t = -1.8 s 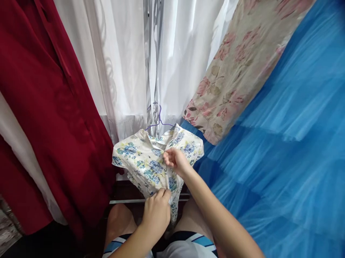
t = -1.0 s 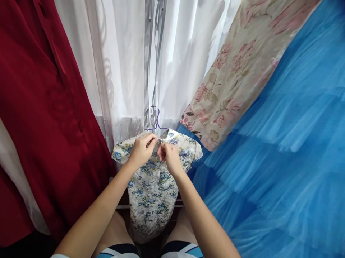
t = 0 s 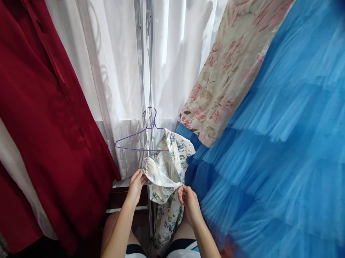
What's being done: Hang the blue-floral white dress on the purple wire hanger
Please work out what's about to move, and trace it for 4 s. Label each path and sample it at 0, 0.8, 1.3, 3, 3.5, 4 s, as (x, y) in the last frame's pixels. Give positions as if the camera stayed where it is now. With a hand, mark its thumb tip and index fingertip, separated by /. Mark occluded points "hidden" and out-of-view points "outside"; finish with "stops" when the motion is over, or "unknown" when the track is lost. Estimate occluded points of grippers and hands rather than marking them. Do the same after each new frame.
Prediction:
blue-floral white dress: (167, 181) (176, 213) (182, 224) (154, 173) (151, 179) (157, 183)
left hand: (144, 172)/(143, 172) (180, 192)/(185, 192) unknown
right hand: (182, 185)/(178, 195) (183, 196)/(172, 200) (216, 224)/(194, 206) (186, 150)/(187, 152) (182, 149)/(181, 153) (199, 160)/(186, 157)

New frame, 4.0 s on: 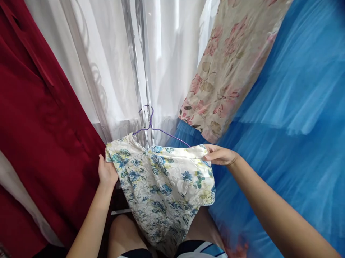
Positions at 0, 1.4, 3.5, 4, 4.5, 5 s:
blue-floral white dress: (161, 188) (156, 181) (150, 186) (150, 188) (149, 181) (146, 188)
purple wire hanger: (151, 133) (153, 129) (141, 140) stops
left hand: (108, 153)/(119, 150) (108, 155)/(106, 150) (130, 205)/(139, 194) (145, 210)/(136, 202) (155, 214)/(160, 215) (144, 175)/(144, 163)
right hand: (206, 161)/(191, 157) (206, 148)/(193, 143) (162, 197)/(165, 194) (160, 208)/(167, 214) (154, 171)/(159, 182) (148, 150)/(152, 155)

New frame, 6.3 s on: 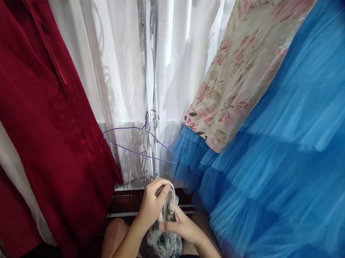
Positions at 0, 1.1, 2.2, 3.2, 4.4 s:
blue-floral white dress: (166, 219) (151, 181) (145, 183) (155, 188) (153, 193)
purple wire hanger: (142, 140) (142, 140) (142, 140) (142, 140) (171, 140)
left hand: (169, 184)/(171, 187) (113, 163)/(117, 166) (110, 144)/(115, 144) (126, 135)/(128, 137) (130, 148)/(140, 152)
right hand: (161, 225)/(157, 203) (166, 146)/(162, 141) (166, 144)/(165, 142) (188, 143)/(192, 154) (189, 165)/(190, 144)

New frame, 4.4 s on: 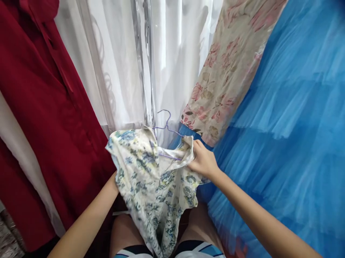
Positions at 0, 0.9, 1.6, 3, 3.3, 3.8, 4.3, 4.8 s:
blue-floral white dress: (154, 183) (152, 184) (161, 178) (160, 182) (160, 177) (163, 173) (159, 170) (161, 169)
purple wire hanger: (166, 136) (156, 132) stops
right hand: (184, 158)/(184, 140) (167, 195)/(168, 194) (166, 195)/(170, 208) (160, 146)/(163, 152) (161, 147)/(165, 153) (164, 152)/(168, 158) (158, 159)/(162, 164) (157, 173)/(162, 180)

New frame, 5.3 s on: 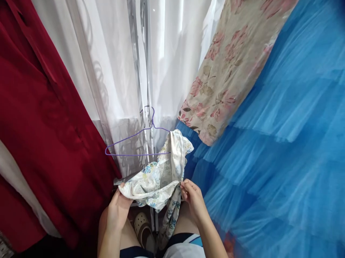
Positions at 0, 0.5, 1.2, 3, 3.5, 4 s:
blue-floral white dress: (162, 185) (175, 195) (181, 193) (188, 225) (171, 226) (153, 226)
left hand: (122, 187)/(125, 183) (187, 228)/(190, 229) (164, 204)/(160, 187) (141, 231)/(144, 234) unknown
right hand: (182, 181)/(184, 190) (175, 234)/(172, 217) (182, 192)/(180, 197) unknown

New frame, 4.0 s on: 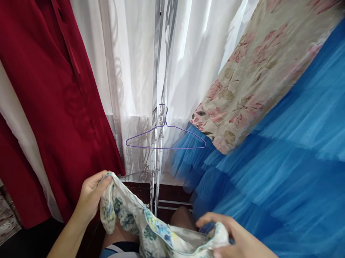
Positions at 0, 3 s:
blue-floral white dress: (156, 231) (158, 177)
left hand: (114, 176)/(113, 179) (133, 159)/(131, 154)
right hand: (214, 242)/(201, 220) (210, 166)/(197, 161)

